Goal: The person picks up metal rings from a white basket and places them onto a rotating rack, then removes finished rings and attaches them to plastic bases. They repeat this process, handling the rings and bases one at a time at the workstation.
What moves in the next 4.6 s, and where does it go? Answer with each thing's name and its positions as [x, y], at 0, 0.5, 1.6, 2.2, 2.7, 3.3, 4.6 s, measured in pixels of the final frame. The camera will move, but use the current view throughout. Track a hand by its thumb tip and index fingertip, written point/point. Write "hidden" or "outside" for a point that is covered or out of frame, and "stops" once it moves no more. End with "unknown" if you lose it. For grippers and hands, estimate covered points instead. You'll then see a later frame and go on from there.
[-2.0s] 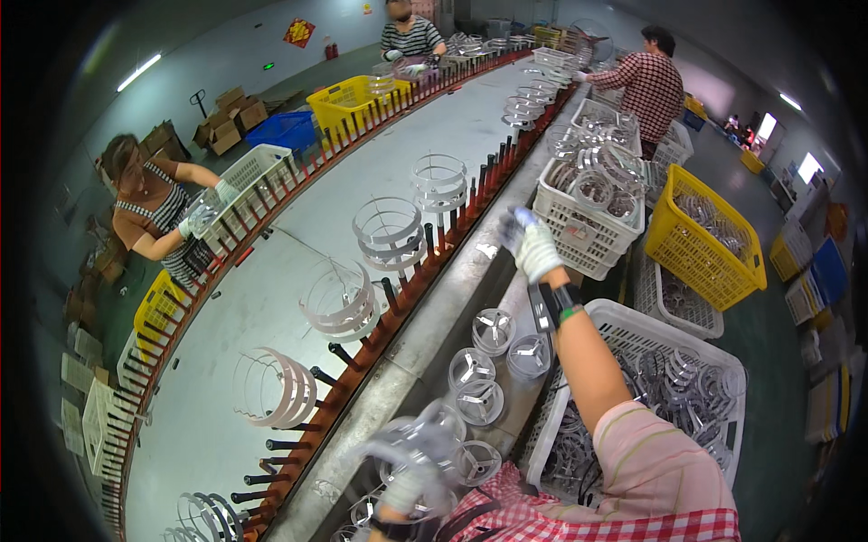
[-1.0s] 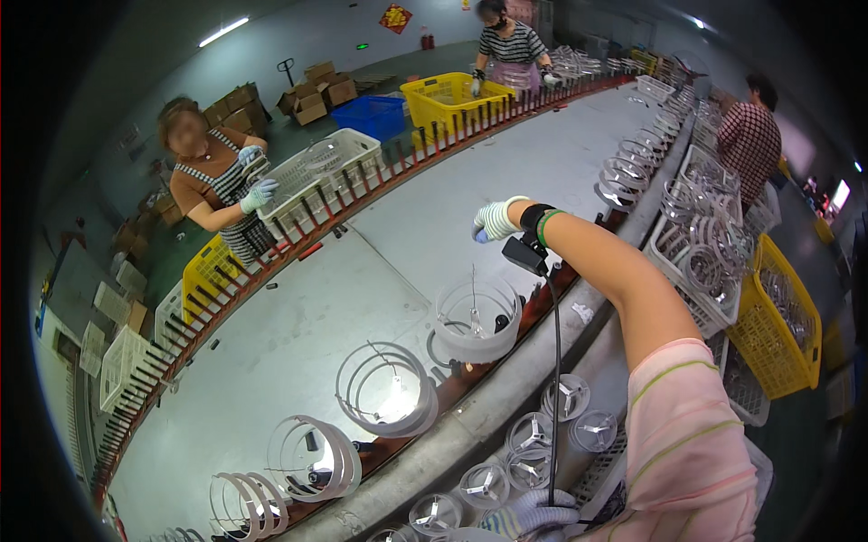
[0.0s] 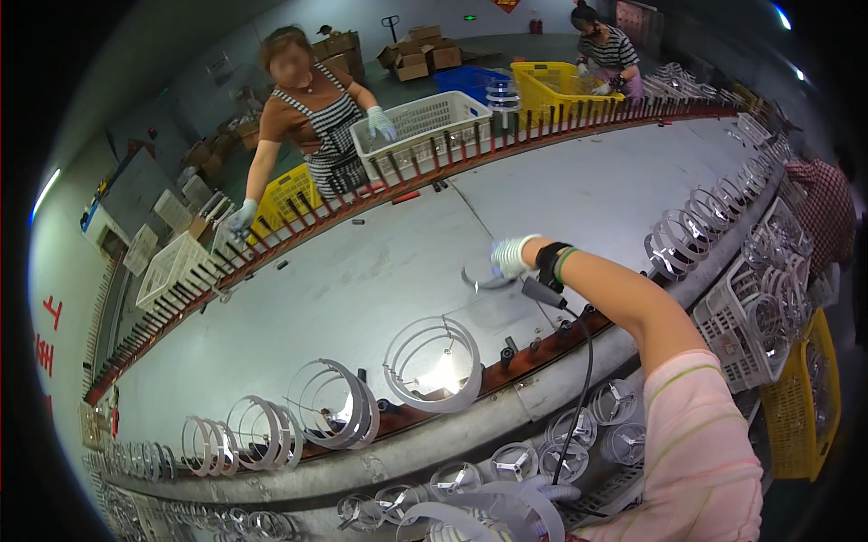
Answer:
three-tier metal ring holder: [481, 516] outside outside outside outside [241, 403] [183, 456]
single dark gray ring: [486, 275] [416, 393] [353, 540] [343, 536] stops
three-tier metal ring holder: [358, 515] [358, 515] [358, 515] [356, 520] [354, 541] [483, 506] [469, 338]
left hand: [531, 500]/[544, 489] outside outside outside [290, 518]/[296, 511] [276, 425]/[273, 417] outside/[391, 540]
right hand: [507, 275]/[510, 272] [461, 354]/[441, 330] [347, 538]/[350, 526] [355, 528]/[359, 518] [390, 527]/[390, 519] [527, 540]/[514, 529] [467, 421]/[473, 398]

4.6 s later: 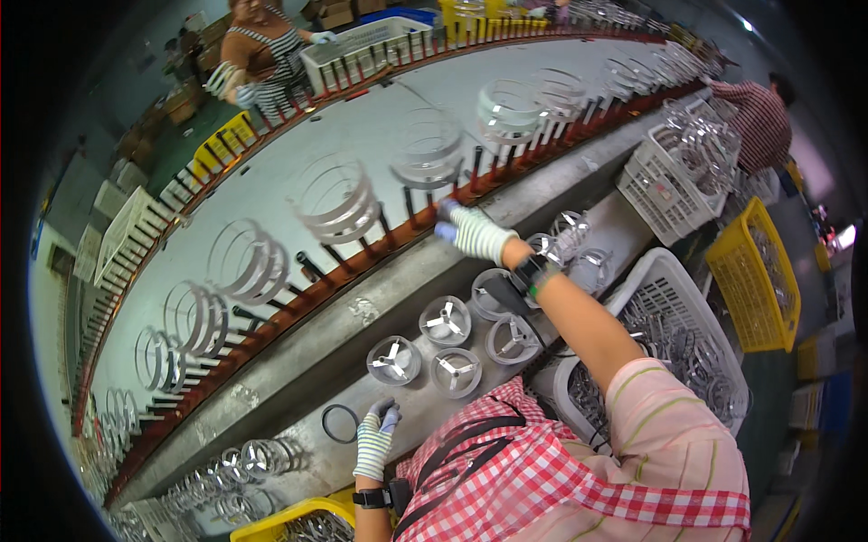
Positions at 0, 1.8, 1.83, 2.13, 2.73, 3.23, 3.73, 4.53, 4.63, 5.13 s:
three-tier metal ring holder: hidden [674, 367] [683, 368] [687, 370] [507, 347] [449, 275] [477, 277] [367, 138] [315, 132] [477, 134]
three-tier metal ring holder: hidden hidden hidden hidden hidden hidden hidden [598, 345] [593, 337] [647, 333]
left hand: [389, 415]/[387, 405] [546, 438]/[540, 429] [562, 438]/[556, 427] [628, 403]/[617, 390] [489, 354]/[484, 347] [443, 311]/[435, 289] [468, 291]/[465, 291] [393, 162]/[381, 155] [376, 178]/[363, 178] [573, 291]/[565, 272]
right hand: [436, 227]/[437, 211] [640, 381]/[635, 383] [642, 384]/[635, 386] [624, 403]/[611, 393] [605, 347]/[604, 344] [612, 346]/[614, 346] [603, 349]/[600, 355] [617, 346]/[615, 348] [624, 347]/[622, 347] [660, 334]/[652, 331]

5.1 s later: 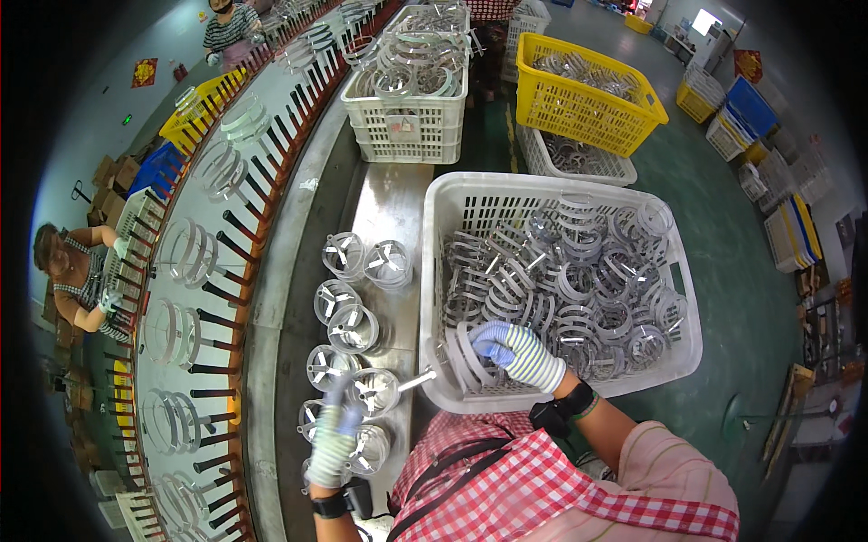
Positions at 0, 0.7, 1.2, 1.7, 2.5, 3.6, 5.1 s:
three-tier metal ring holder: [468, 358] [426, 402] [383, 384] [408, 392] hidden [214, 404] [193, 509]
three-tier metal ring holder: hidden hidden hidden hidden [658, 227] [609, 294] [486, 355]
left hand: [352, 404]/[338, 379] [409, 426]/[401, 409] [388, 433]/[387, 423] [432, 441]/[422, 416] [443, 459]/[421, 438] [261, 390]/[251, 384] [210, 481]/[212, 480]
right hand: [485, 348]/[477, 343] [462, 404]/[464, 367] [469, 416]/[464, 372] [663, 312]/[659, 311] [669, 241]/[665, 241] [640, 313]/[640, 309] [532, 361]/[531, 356]

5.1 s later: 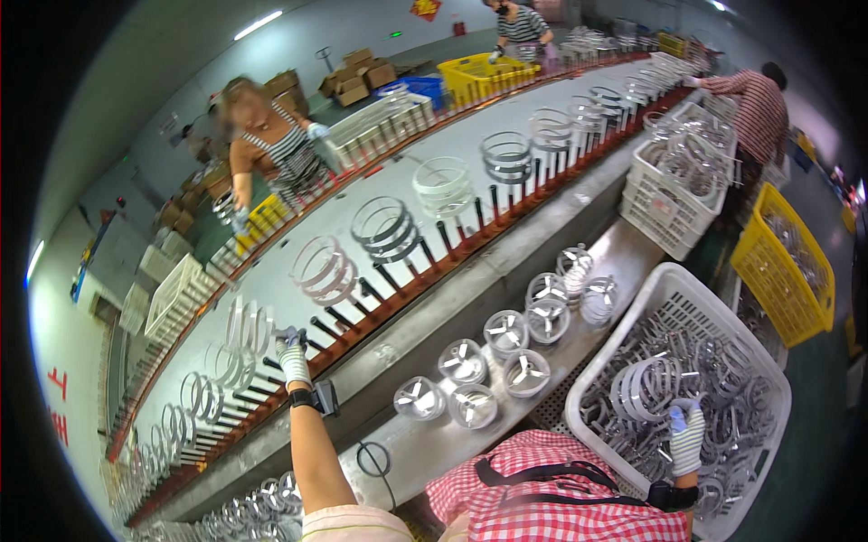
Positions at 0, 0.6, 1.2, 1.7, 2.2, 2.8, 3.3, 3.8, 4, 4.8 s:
three-tier metal ring holder: [251, 327] [244, 350] [167, 400] [405, 346] [418, 366] [387, 449] [390, 419] stops
three-tier metal ring holder: [646, 389] [597, 371] [573, 365] [556, 365] [566, 390] [557, 400] [555, 399] [527, 391] [461, 264] [352, 225]
left hand: [292, 329]/[293, 331] [266, 369]/[261, 369] [284, 338]/[277, 333] [403, 341]/[399, 331] [468, 398]/[474, 398] [372, 464]/[368, 457] [437, 414]/[434, 394] [518, 403]/[522, 389] [469, 312]/[466, 293] [386, 235]/[381, 223]
right hand: [675, 409]/[675, 407] [633, 386]/[633, 383] [607, 381]/[609, 377] [602, 385]/[600, 383] [612, 407]/[610, 402] [601, 408]/[600, 406] [598, 411]/[596, 407] [610, 397]/[605, 383] [656, 396]/[650, 389] [688, 467]/[684, 466]

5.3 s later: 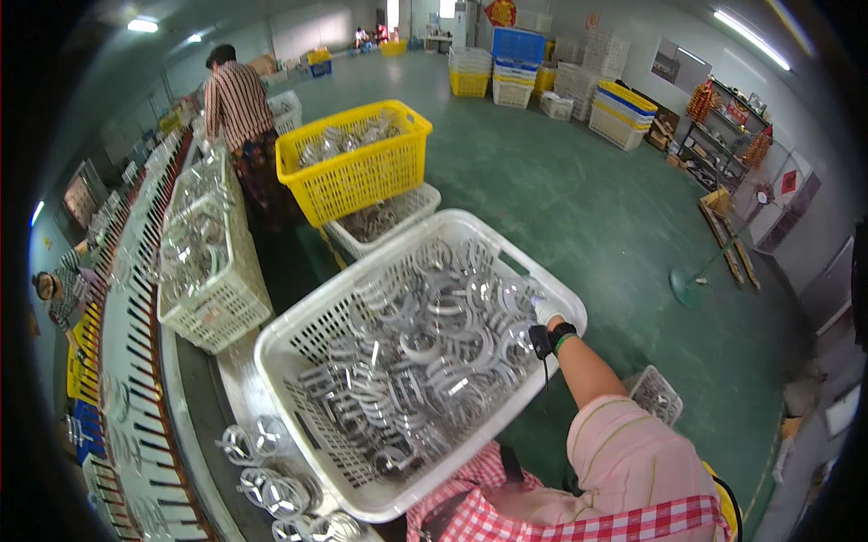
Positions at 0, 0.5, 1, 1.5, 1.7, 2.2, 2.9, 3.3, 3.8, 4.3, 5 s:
three-tier metal ring holder: hidden [512, 302] [513, 299] [511, 298] [459, 352] [367, 453] outside outside hidden hidden hidden
three-tier metal ring holder: hidden hidden hidden hidden hidden hidden hidden [429, 309] [409, 366] [357, 435] [364, 519]
left hand: [224, 532]/[217, 527] outside [354, 502]/[338, 494] [395, 474]/[377, 455] [423, 448]/[390, 420] [398, 508]/[405, 498] outside outside outside outside outside
right hand: [529, 297]/[530, 299] [515, 289]/[521, 291] [507, 298]/[516, 299] [501, 317]/[501, 312] [469, 360]/[464, 355] [359, 295]/[362, 294] [389, 273]/[395, 267] [421, 263]/[426, 257] [435, 343]/[430, 340] [391, 410]/[389, 411] [358, 484]/[362, 483]

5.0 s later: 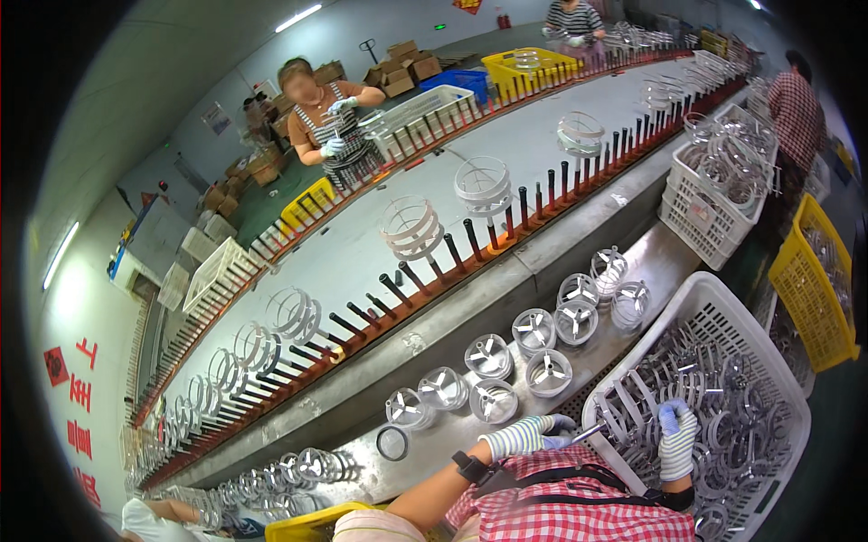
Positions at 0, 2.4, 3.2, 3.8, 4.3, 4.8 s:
three-tier metal ring holder: [625, 421] [480, 189] hidden hidden hidden hidden
three-tier metal ring holder: hidden hidden hidden [768, 431] [778, 439] [701, 407]
left hand: [565, 436]/[570, 423] [482, 239]/[481, 223] [475, 257]/[471, 248] [511, 349]/[510, 340] [620, 413]/[621, 407] [676, 432]/[672, 440]
right hand: [665, 412]/[662, 414] [662, 490]/[660, 495] [669, 468]/[667, 472] [764, 434]/[764, 441] [776, 442]/[775, 446] [755, 393]/[751, 391]

